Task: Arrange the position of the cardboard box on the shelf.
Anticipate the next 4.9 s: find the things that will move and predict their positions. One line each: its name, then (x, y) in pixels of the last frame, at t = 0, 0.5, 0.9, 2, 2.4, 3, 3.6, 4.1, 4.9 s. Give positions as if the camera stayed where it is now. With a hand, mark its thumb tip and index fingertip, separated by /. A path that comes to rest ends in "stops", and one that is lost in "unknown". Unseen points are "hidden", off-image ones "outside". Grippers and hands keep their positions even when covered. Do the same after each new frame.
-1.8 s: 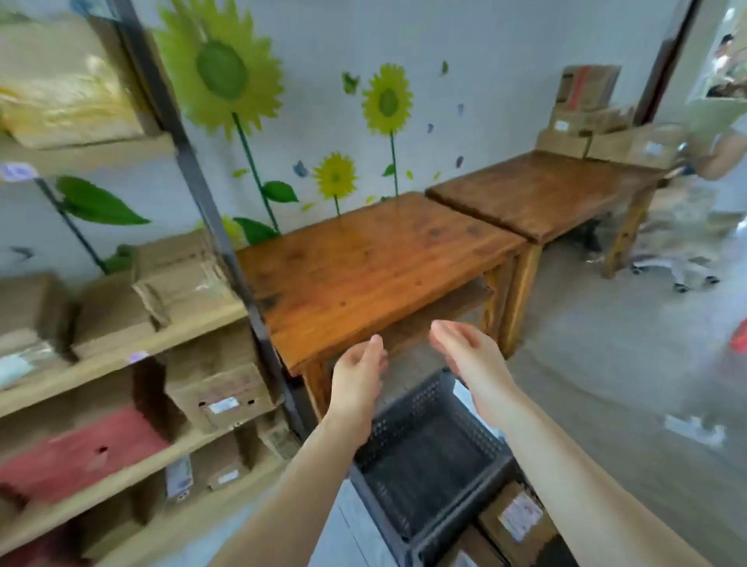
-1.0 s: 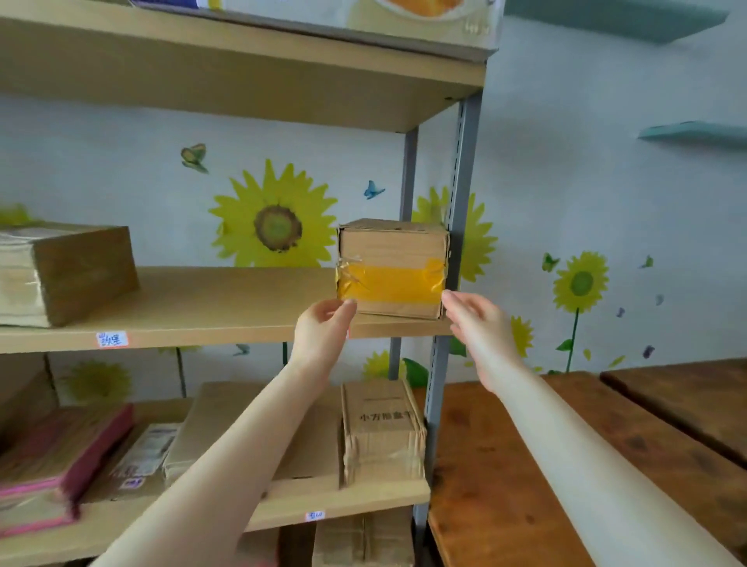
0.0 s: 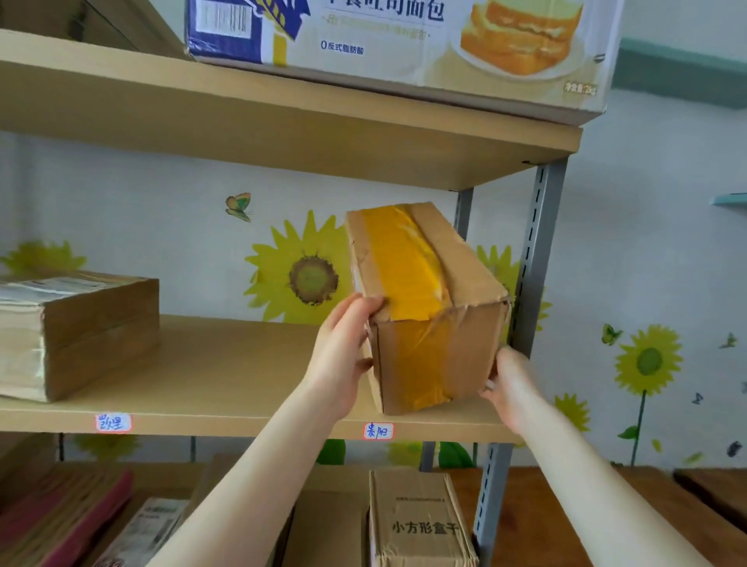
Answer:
cardboard box with yellow tape: (426, 306) (437, 323) (448, 318) (463, 357) stops
small cardboard box with printed Chinese characters: (420, 520) (420, 520) (420, 520) (420, 520) (420, 520) (409, 507) (395, 517) (434, 534) (434, 532)
left hand: (379, 291)/(384, 288) (374, 311)/(359, 314) (366, 310)/(366, 318) (408, 403)/(397, 379) (374, 541)/(378, 555) (355, 505)/(356, 519) (360, 526)/(353, 514) (412, 527)/(417, 535) outside
right hand: (492, 342)/(468, 333) (524, 303)/(510, 301) (531, 334)/(512, 327) (524, 426)/(520, 428) (478, 542)/(475, 555) (473, 542)/(473, 520) (427, 531)/(412, 524) (461, 541)/(459, 541) outside

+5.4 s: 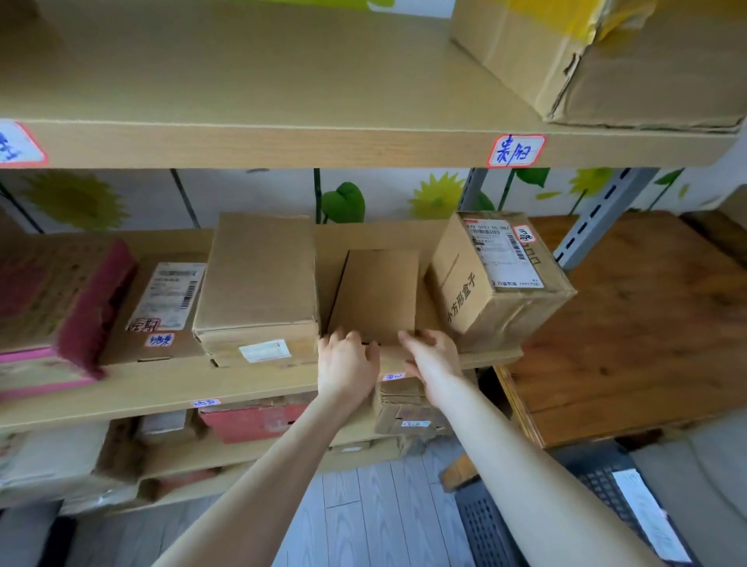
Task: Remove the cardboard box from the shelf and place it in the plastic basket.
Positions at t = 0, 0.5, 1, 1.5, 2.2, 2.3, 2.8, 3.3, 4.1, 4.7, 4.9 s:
flat cardboard mailer box: (376, 302) (383, 274) (389, 282) (405, 368) outside outside outside outside hidden hidden hidden
left hand: (366, 334)/(355, 341) (369, 289)/(379, 303) (345, 293)/(341, 287) (361, 355)/(342, 362) outside outside outside outside (517, 564)/outside (160, 370)/(164, 388) (189, 318)/(201, 348)
right hand: (399, 329)/(412, 329) (409, 343)/(387, 347) (469, 296)/(424, 300) (456, 428)/(457, 392) outside outside outside outside (648, 548)/(624, 551) (308, 331)/(322, 319) (300, 288)/(325, 284)

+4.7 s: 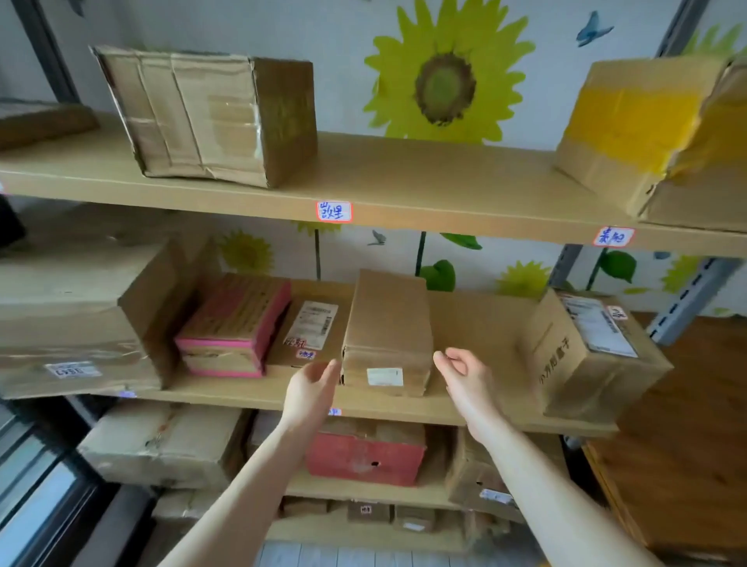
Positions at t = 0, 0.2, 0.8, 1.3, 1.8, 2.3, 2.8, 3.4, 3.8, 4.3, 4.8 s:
medium cardboard box with white labels: (389, 331) (388, 329) (407, 329) (406, 325) (414, 330) (533, 528) hidden outside outside outside outside
left hand: (333, 361)/(338, 372) (343, 334)/(348, 358) (389, 324)/(393, 315) (379, 333)/(362, 336) (382, 338)/(367, 322) (483, 519)/(479, 476) unknown
right hand: (435, 353)/(440, 349) (421, 326)/(434, 330) (439, 311)/(418, 332) (435, 355)/(436, 336) (455, 328)/(430, 339) outside unknown

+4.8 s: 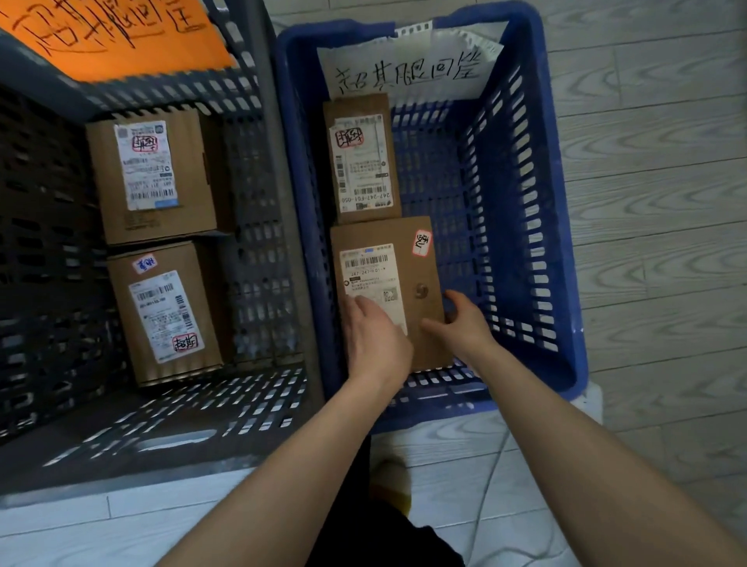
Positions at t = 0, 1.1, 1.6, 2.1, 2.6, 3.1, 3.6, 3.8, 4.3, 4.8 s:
flat cardboard mailer box: hidden hidden hidden hidden hidden hidden hidden hidden (134, 314) (29, 339)

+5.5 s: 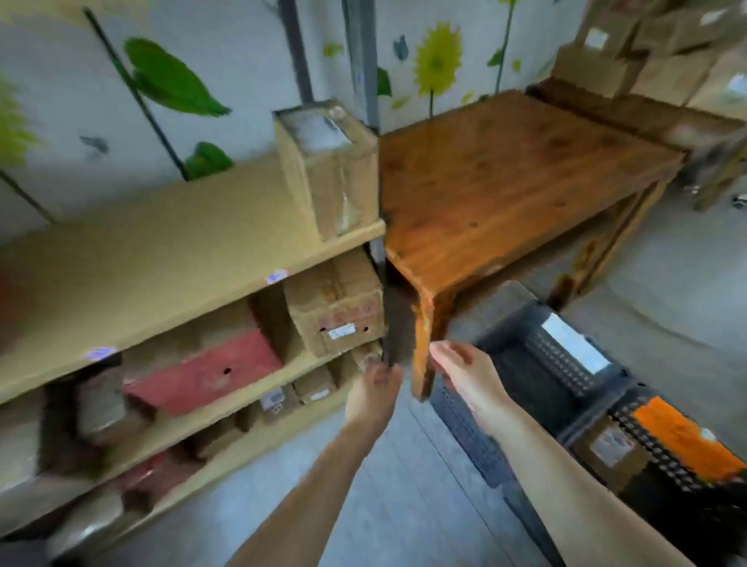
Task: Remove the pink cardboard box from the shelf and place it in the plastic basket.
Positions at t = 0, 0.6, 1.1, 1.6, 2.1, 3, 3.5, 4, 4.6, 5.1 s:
pink cardboard box: outside outside outside outside outside (9, 286) (238, 312) (651, 505) outside outside
left hand: (398, 366)/(399, 388) outside outside outside outside outside (206, 326)/(213, 320) (612, 495)/(602, 474) outside outside
right hand: (429, 349)/(426, 363) outside outside outside (22, 268)/(39, 286) (41, 276)/(68, 288) (278, 340)/(275, 342) (700, 564)/(683, 552) outside outside

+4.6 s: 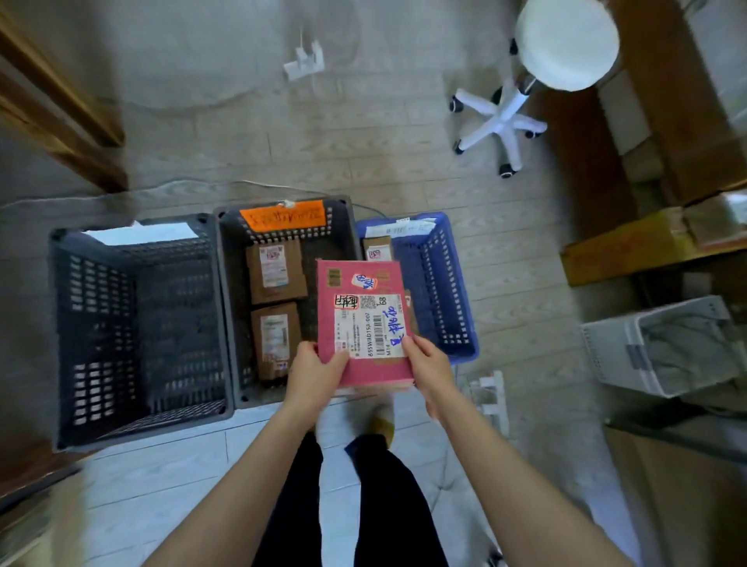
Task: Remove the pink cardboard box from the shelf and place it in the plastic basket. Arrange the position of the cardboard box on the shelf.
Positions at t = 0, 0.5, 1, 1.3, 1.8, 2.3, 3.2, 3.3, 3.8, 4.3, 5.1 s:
pink cardboard box: (364, 325) (418, 312) (401, 316) (402, 322) hidden hidden hidden hidden hidden hidden hidden
left hand: (343, 348)/(329, 345) (412, 331)/(400, 330) (396, 331)/(389, 337) (357, 320)/(353, 328) outside unknown
right hand: (403, 336)/(395, 335) (443, 322)/(438, 321) (427, 327)/(425, 326) (390, 295)/(389, 292) outside unknown

